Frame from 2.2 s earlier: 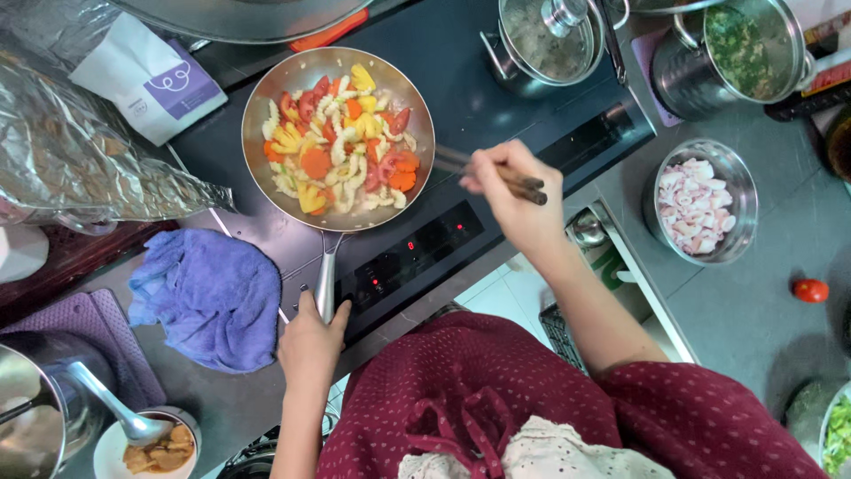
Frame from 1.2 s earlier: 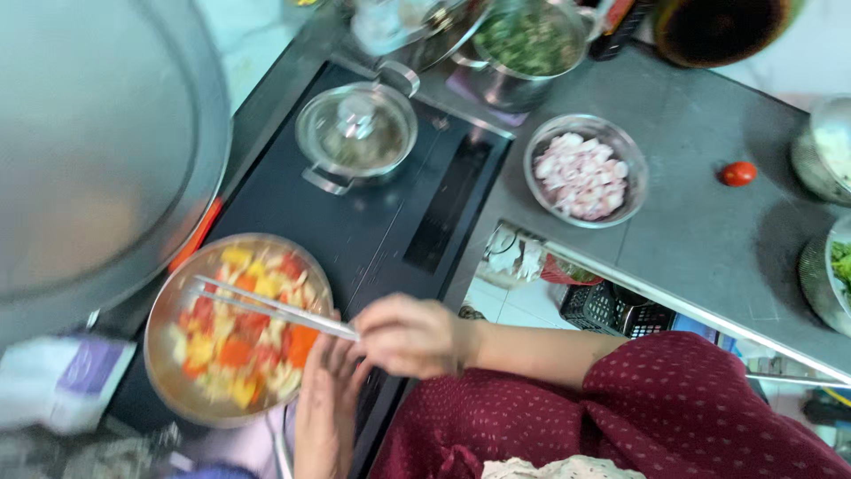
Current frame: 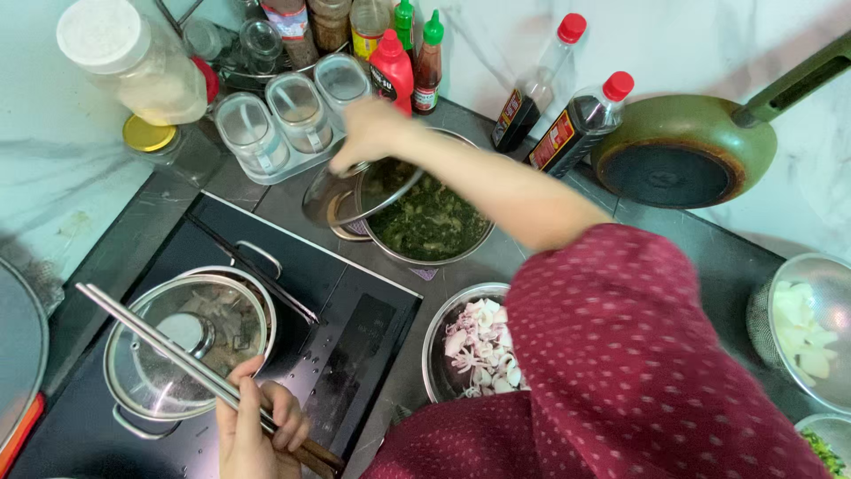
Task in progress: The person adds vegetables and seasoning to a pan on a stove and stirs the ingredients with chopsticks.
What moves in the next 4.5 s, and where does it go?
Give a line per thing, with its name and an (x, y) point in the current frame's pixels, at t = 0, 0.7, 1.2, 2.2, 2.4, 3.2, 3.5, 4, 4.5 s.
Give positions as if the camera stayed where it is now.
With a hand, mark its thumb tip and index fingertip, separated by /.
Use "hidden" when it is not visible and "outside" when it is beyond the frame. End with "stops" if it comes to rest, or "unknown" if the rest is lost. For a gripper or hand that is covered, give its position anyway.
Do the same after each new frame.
long metal chopsticks with brown handles: (206, 377) (229, 373) (217, 394) outside outside outside outside outside outside
glass soup pot lid with metal knob: (362, 184) (419, 130) (393, 138) (393, 138) (393, 138) hidden hidden hidden hidden
small clear seasoning container with hinged lid: (298, 110) (298, 110) (290, 113) outside outside outside outside outside outside
small pale blue spoon: (298, 106) (298, 106) (259, 183) (128, 445) outside outside outside outside outside
left hand: (241, 381)/(255, 360) (257, 378)/(274, 358) (256, 398)/(272, 375) outside outside outside outside outside outside
right hand: (344, 169)/(368, 142) (424, 112)/(457, 110) (294, 152)/(300, 136) outside outside outside outside outside outside

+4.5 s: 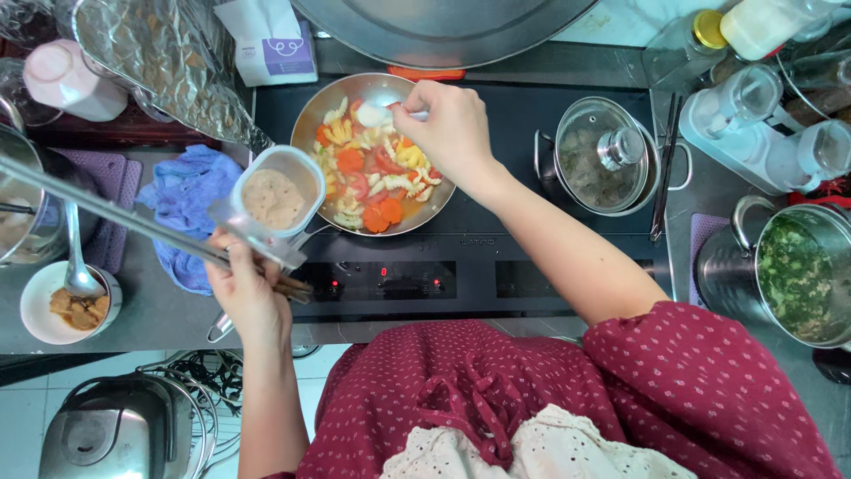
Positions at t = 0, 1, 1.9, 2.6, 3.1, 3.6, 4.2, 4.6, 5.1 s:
long metal chopsticks with brown handles: (146, 226) (139, 235) (166, 218) (202, 187) (207, 188) (150, 214) (119, 244) (137, 242) (151, 239)
small clear seasoning container with hinged lid: (278, 194) (266, 195) (299, 195) (344, 194) (347, 191) (293, 188) (248, 197) (249, 192) (262, 191)
small pale blue spoon: (391, 116) (367, 68) (363, 129) (354, 204) (357, 201) (356, 154) (385, 61) (404, 104) (428, 82)
left hand: (234, 237)/(231, 229) (222, 241)/(220, 235) (249, 241)/(247, 228) (303, 227)/(299, 231) (304, 228)/(304, 231) (250, 234)/(248, 234) (198, 238)/(202, 236) (201, 233)/(205, 232) (212, 232)/(214, 231)
right hand: (395, 109)/(412, 114) (377, 55)/(394, 61) (398, 133)/(403, 131) (356, 200)/(371, 200) (358, 197)/(374, 199) (376, 141)/(385, 148) (391, 49)/(406, 56) (416, 105)/(428, 109) (441, 112)/(448, 114)

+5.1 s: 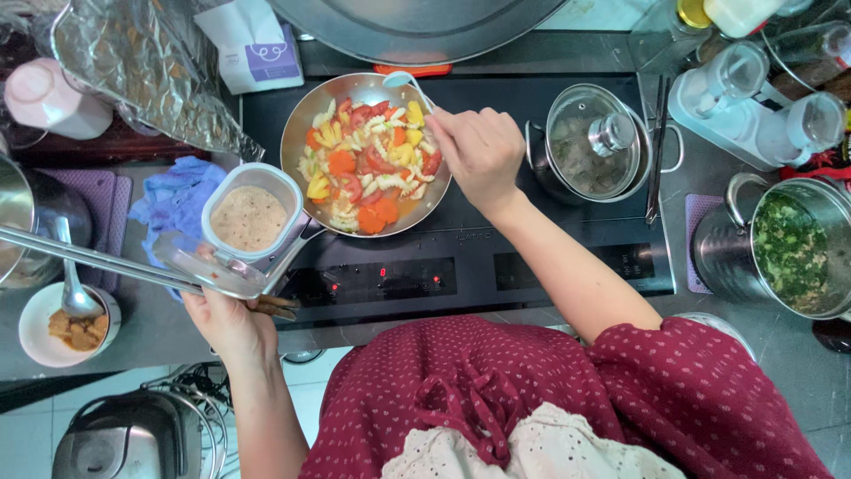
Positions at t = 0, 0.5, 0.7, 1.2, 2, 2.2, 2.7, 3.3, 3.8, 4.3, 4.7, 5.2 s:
long metal chopsticks with brown handles: (140, 271) (293, 202) (371, 186) (631, 32) (738, 61) (773, 71) (480, 90) (320, 198) (390, 182) (356, 282) (365, 267) (328, 254)
small clear seasoning container with hinged lid: (251, 213) (412, 218) (466, 214) (692, 74) (724, 97) (727, 103) stops
small pale blue spoon: (414, 88) (400, 227) (460, 228) hidden hidden hidden hidden hidden hidden hidden hidden hidden
large clear jar of white granules: (745, 13) (745, 13) (745, 13) (745, 13) (745, 13) (745, 13) (745, 13) outside (513, 191) (402, 353) (406, 354) (387, 350)
white round jar lid: outside outside outside outside outside outside outside outside (605, 150) (481, 382) (483, 418) (477, 289)
left hand: (203, 259)/(205, 257) (351, 245)/(352, 233) (393, 216)/(410, 226) (653, 60)/(650, 71) (712, 100)/(706, 97) (752, 123)/(746, 142) (522, 157)/(532, 174) (389, 259)/(390, 237) (405, 230)/(443, 228) (329, 342)/(374, 319) (348, 330)/(395, 323) (306, 330)/(362, 311)
right hand: (429, 122)/(436, 124) (437, 215)/(443, 195) (568, 217)/(569, 197) (681, 275)/(678, 259) (716, 285)/(712, 266) (701, 268)/(711, 247) (671, 104)/(733, 56) outside (536, 211)/(581, 108) (481, 402)/(443, 325) (498, 385)/(462, 458) (509, 335)/(451, 215)

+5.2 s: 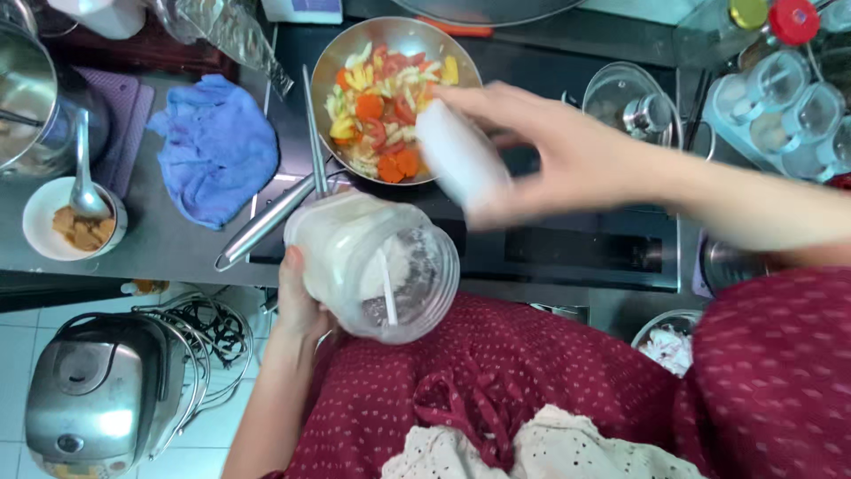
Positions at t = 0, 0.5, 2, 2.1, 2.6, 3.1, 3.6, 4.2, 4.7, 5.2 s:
long metal chopsticks with brown handles: (319, 173) (326, 160) (245, 149) (240, 148) (234, 158) (155, 183) (183, 187) (419, 138) (467, 153) (453, 135)
large clear jar of white granules: (370, 263) (372, 249) (333, 200) (329, 198) (316, 200) (247, 206) (271, 212) (456, 239) (496, 210) (489, 203)
white round jar lid: (461, 157) (281, 137) (281, 137) (281, 137) (281, 137) (281, 137) (281, 137) (503, 150) (593, 182) (604, 188)
white plastic spoon: (387, 283) (386, 249) (396, 168) (394, 163) (398, 132) (425, 10) (394, 88) (508, 261) hidden hidden
left hand: (291, 243)/(348, 238) (283, 232)/(348, 202) (255, 218)/(324, 202) (251, 220)/(321, 204) (243, 225)/(313, 203) (167, 249)/(240, 209) (192, 248)/(262, 212) (378, 203)/(428, 213) (434, 197)/(478, 228) (442, 178)/(468, 219)
right hand: (488, 218)/(444, 99) (455, 142)/(457, 111) (442, 151)/(436, 157) (440, 147)/(434, 154) (456, 122)/(451, 131) (455, 23)/(455, 26) (445, 84)/(449, 77) (525, 142)/(480, 115) (556, 260)/(532, 225) (545, 271)/(547, 234)

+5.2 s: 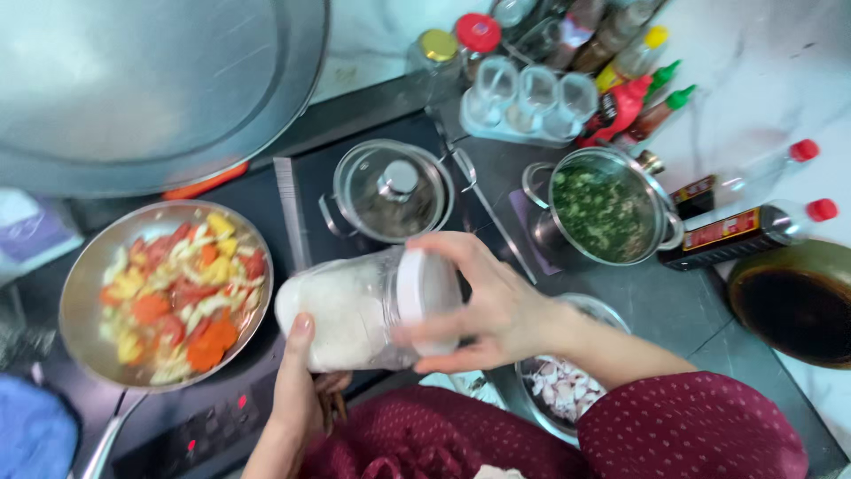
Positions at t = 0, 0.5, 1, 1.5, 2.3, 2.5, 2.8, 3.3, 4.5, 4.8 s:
long metal chopsticks with brown handles: (299, 255) (297, 190) (374, 204) (332, 157) (309, 262) (323, 232) (301, 305) (239, 322) (276, 279) (284, 271)
steel frying pan of vegetables: (166, 295) (166, 295) (166, 295) (166, 295) (166, 295) (166, 295) (166, 295) (166, 295) (153, 310) (154, 311)
large clear jar of white granules: (359, 311) (358, 254) (384, 259) (409, 161) (455, 12) (477, 49) stops
white round jar lid: (428, 301) (425, 229) (445, 239) (479, 69) outside outside hidden hidden hidden hidden
left hand: (305, 304)/(353, 323) (303, 250)/(337, 273) (317, 224)/(357, 277) (364, 197)/(327, 161) (326, 276)/(348, 265) (341, 236)/(371, 215) (315, 297)/(343, 276) (140, 462)/(79, 457) (146, 458)/(111, 438) (145, 458)/(111, 436)
right hand: (427, 373)/(405, 354) (410, 317)/(399, 275) (437, 318)/(415, 281) (448, 129)/(460, 61) (430, 16)/outside (411, 290)/(391, 312) (349, 342)/(318, 333) (252, 326)/(244, 318) (288, 284)/(282, 275) (292, 273)/(283, 263)

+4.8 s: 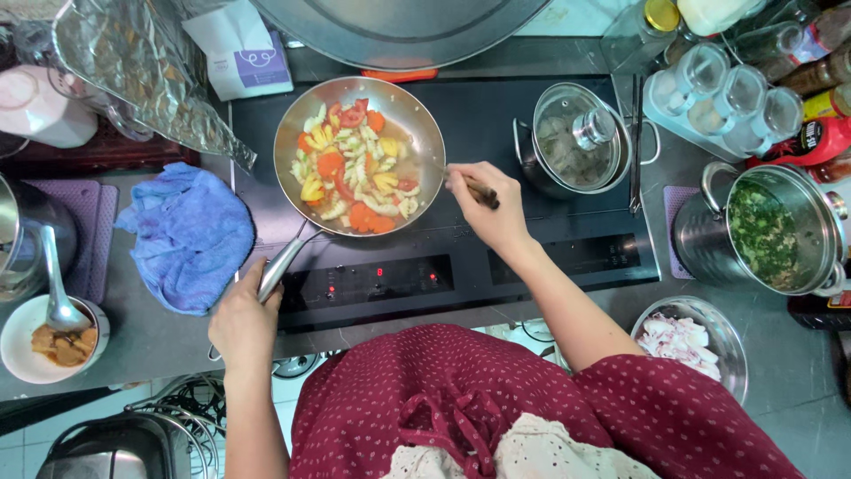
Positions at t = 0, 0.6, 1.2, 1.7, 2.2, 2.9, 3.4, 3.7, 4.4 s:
long metal chopsticks with brown handles: (449, 172) (450, 141) (435, 138) (440, 138) (455, 136) (443, 140) (417, 119) (399, 125) (403, 202)
right hand: (456, 175)/(451, 164) (458, 146)/(456, 136) (441, 138)/(435, 132) (444, 132)/(438, 129) (466, 136)/(463, 132) (455, 138)/(452, 129) (427, 123)/(423, 114) (409, 125)/(406, 121) (409, 198)/(402, 192)

